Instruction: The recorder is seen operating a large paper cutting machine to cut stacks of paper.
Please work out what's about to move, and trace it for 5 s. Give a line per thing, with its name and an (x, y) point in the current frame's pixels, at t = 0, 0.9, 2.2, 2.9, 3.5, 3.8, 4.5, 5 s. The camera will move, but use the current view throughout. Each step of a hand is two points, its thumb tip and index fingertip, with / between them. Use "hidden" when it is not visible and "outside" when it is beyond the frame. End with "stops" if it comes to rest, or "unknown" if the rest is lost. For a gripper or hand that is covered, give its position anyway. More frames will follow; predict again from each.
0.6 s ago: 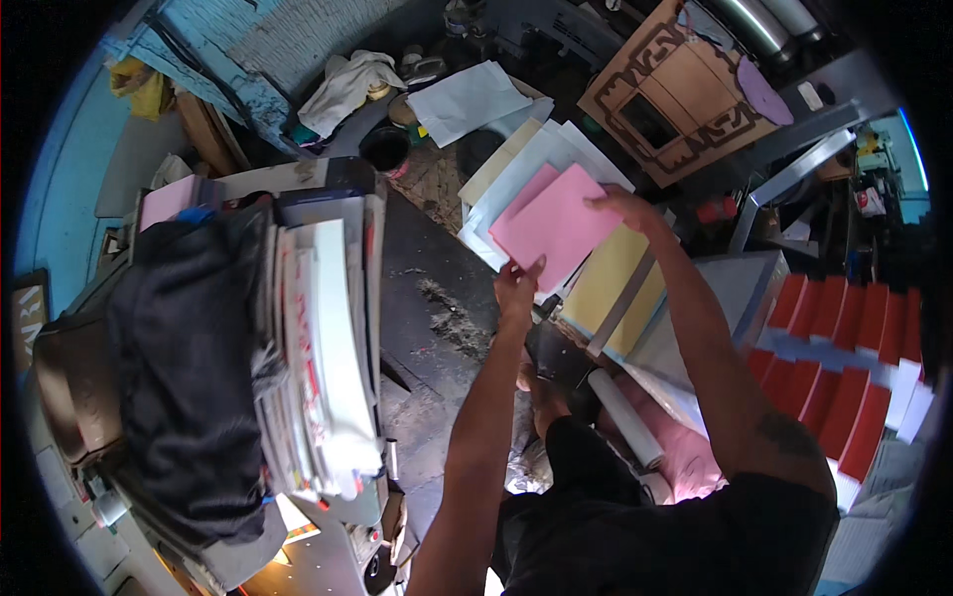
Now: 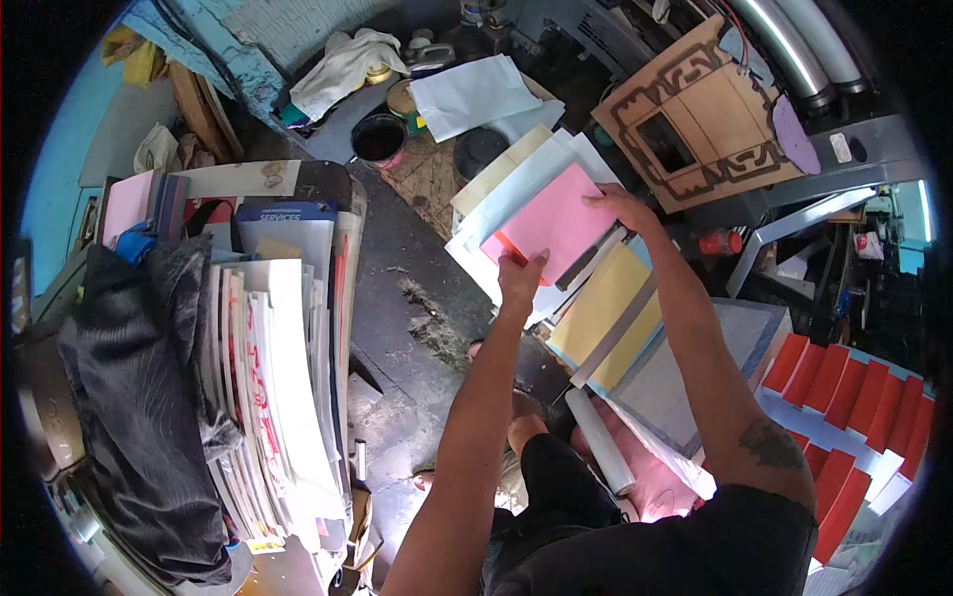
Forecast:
left hand: (546, 248)/(525, 252) (443, 588)/(439, 588) outside outside outside outside outside outside
right hand: (585, 200)/(582, 194) (434, 582)/(423, 579) outside outside outside outside outside outside/(228, 586)

